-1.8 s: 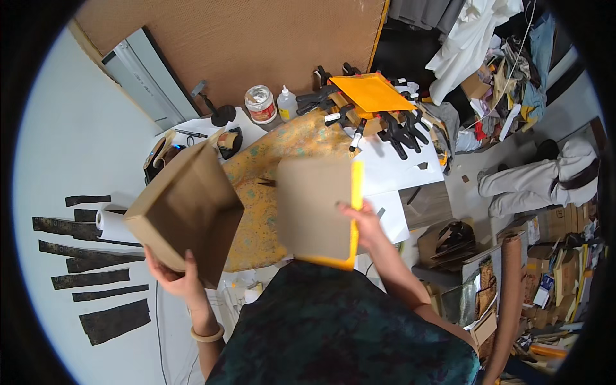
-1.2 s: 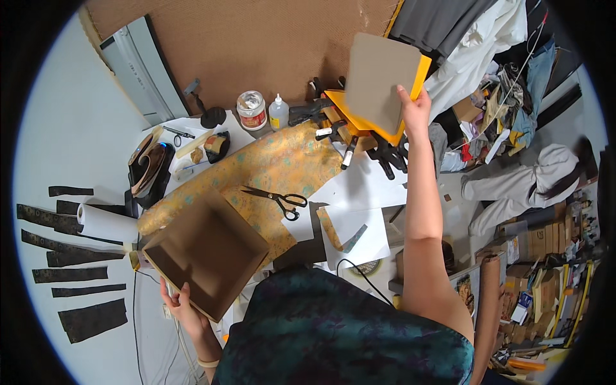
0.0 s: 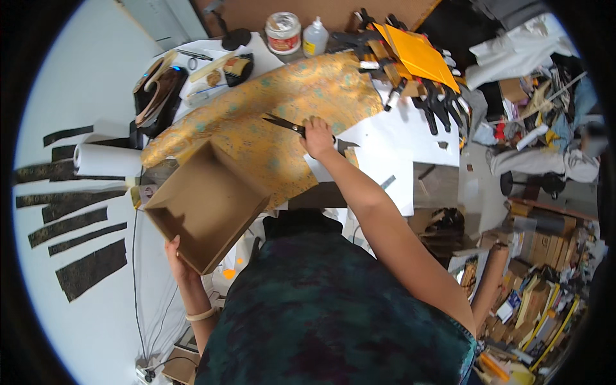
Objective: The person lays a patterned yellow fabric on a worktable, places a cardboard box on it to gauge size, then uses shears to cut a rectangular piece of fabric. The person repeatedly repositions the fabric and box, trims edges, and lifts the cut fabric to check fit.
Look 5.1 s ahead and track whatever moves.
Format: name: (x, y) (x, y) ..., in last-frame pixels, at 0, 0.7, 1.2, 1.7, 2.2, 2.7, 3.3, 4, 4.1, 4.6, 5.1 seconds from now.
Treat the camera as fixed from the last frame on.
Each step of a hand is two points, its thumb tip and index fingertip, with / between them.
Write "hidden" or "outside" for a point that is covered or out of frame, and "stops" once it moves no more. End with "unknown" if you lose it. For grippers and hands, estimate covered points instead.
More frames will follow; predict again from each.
open brown cardboard box: (207, 206) (215, 204) (217, 210) (264, 182) (300, 166) (283, 173) (287, 177) (340, 175) (346, 173) (342, 170) (355, 168)
large black shears: (294, 127) (383, 143) stops
narrow L-shaped fabric scrap: (386, 183) (386, 183) (389, 134) (393, 127) stops
roll of patterned yellow fabric: (265, 114) (265, 114) (265, 114) (265, 114) (265, 114) (265, 114) (265, 114) (264, 134) (265, 133) (260, 141) (264, 144)
left hand: (175, 237)/(179, 223) (183, 236)/(183, 222) (191, 243)/(188, 233) (230, 206)/(217, 193) (142, 194)/(126, 197) (133, 195)/(123, 194) (135, 186)/(125, 184) (222, 208)/(215, 208) (226, 206)/(220, 205) (210, 209)/(211, 211) (216, 213)/(218, 217)
right hand: (302, 137)/(307, 122) (368, 170)/(379, 160) (392, 151)/(402, 140) (312, 175)/(309, 165) (344, 182)/(341, 173) (325, 195)/(324, 188) (329, 199)/(329, 189) (373, 205)/(377, 193) (376, 206)/(381, 193) (374, 200)/(378, 187) (385, 198)/(388, 185)

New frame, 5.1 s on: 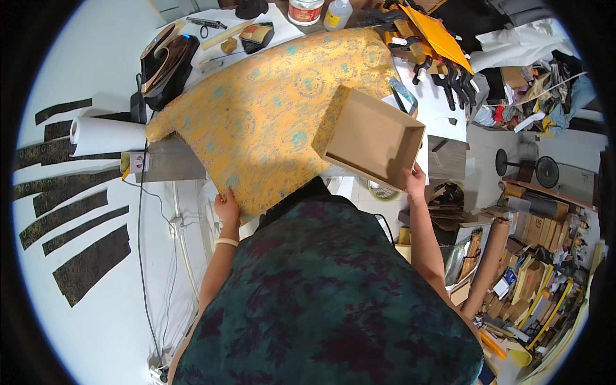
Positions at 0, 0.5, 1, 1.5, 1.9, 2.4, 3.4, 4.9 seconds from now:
open brown cardboard box: (373, 139) (371, 139) (371, 139) (367, 139) (376, 140) (359, 124) (365, 93) (365, 93)
roll of patterned yellow fabric: (269, 117) (269, 113) (273, 107) (281, 104) (266, 110) (238, 123) (135, 99) (275, 130)
left hand: (228, 187)/(229, 191) (224, 187)/(221, 192) (249, 80)/(243, 62) (259, 84)/(252, 64) (236, 110)/(225, 96) (199, 161)/(198, 145) (146, 159)/(132, 123) (273, 154)/(279, 152)
right hand: (403, 168)/(405, 157) (402, 166)/(406, 153) (399, 163)/(404, 161) (401, 164)/(402, 165) (408, 167)/(408, 171) (389, 152)/(387, 156) (344, 143)/(341, 124) (398, 151)/(402, 152)

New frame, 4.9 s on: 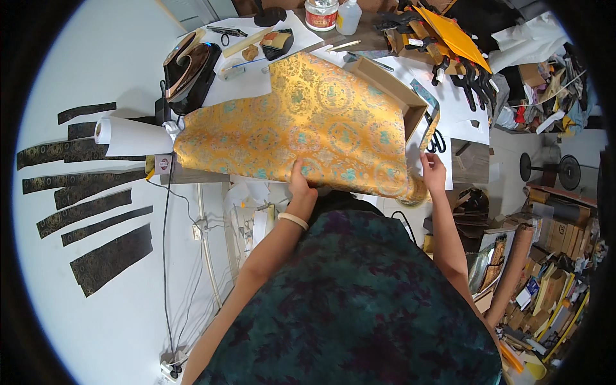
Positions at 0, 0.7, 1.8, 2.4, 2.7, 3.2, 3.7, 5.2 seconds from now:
open brown cardboard box: (393, 91) (410, 98) (459, 192) (363, 111) (345, 89) stops
roll of patterned yellow fabric: (303, 135) (308, 129) (304, 136) (297, 145) (303, 148) (307, 146) (305, 148) (316, 152)
left hand: (300, 157)/(307, 155) (301, 158)/(304, 158) (297, 157)/(310, 159) (294, 160)/(305, 163) (295, 162)/(302, 163) (296, 161)/(303, 164) (309, 167)/(310, 166) (304, 176)/(294, 152)
right hand: (425, 156)/(429, 157) (420, 141)/(421, 142) (477, 233)/(471, 236) (408, 136)/(409, 145) (383, 102)/(388, 109) (406, 146)/(408, 147) (416, 192)/(416, 170) (410, 200)/(414, 177)

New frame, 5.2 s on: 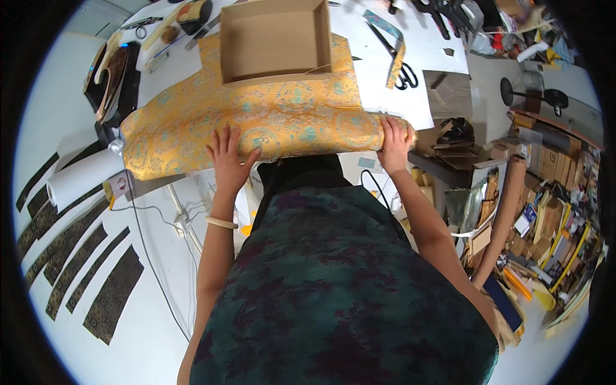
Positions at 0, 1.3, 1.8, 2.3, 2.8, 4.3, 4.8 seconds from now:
roll of patterned yellow fabric: (262, 120) (253, 117) (248, 131) (241, 139) (240, 142) (242, 146) (262, 138)
left hand: (256, 151)/(237, 128) (234, 148)/(243, 137) (216, 170)/(227, 149) (225, 190)/(240, 168) (223, 196)/(233, 173) (220, 193)/(230, 172) (210, 178)/(223, 160)
right hand: (383, 146)/(383, 120) (397, 146)/(386, 123) (407, 151)/(388, 136) (406, 127)/(399, 129) (409, 134)/(402, 136) (404, 148)/(394, 150) (412, 132)/(402, 130)

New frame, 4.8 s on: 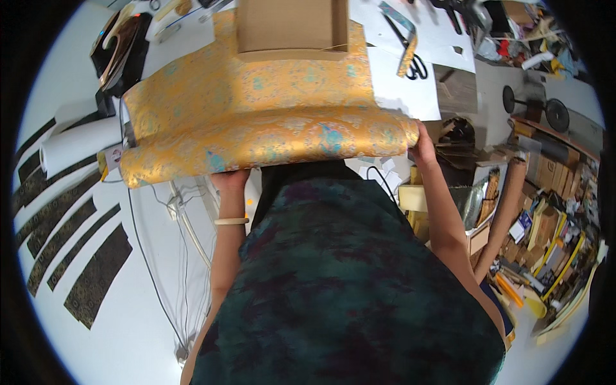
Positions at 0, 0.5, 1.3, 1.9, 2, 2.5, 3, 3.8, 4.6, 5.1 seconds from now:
roll of patterned yellow fabric: (269, 116) (280, 111) (275, 109) (254, 111) (251, 112) (243, 111) (231, 111) (233, 111) (250, 116) (253, 117)
left hand: (211, 154)/(226, 136) (205, 144)/(221, 128) (200, 140)/(218, 123) (199, 137)/(216, 114) (199, 137)/(216, 114) (201, 141)/(219, 117) (204, 144)/(221, 120) (206, 147)/(225, 121) (212, 142)/(233, 119) unknown
right hand: (420, 123)/(410, 122) (425, 123)/(415, 122) (428, 131)/(417, 126) (428, 123)/(418, 120) (429, 123)/(418, 120) (426, 120)/(416, 122) (422, 119)/(412, 122) (421, 121)/(411, 124) (432, 129)/(418, 124) (432, 131)/(418, 130)

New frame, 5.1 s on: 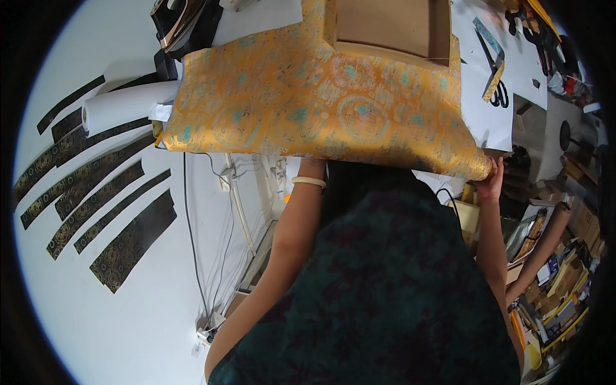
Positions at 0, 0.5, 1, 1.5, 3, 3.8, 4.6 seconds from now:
roll of patterned yellow fabric: (327, 104) (324, 102) (331, 105) (339, 104) (333, 120) stops
right hand: (501, 158)/(487, 153) (500, 156)/(490, 154) (493, 154)/(487, 152) (487, 155)/(480, 153) (482, 166)/(474, 165) (486, 161)/(478, 160) (486, 165)/(480, 166)

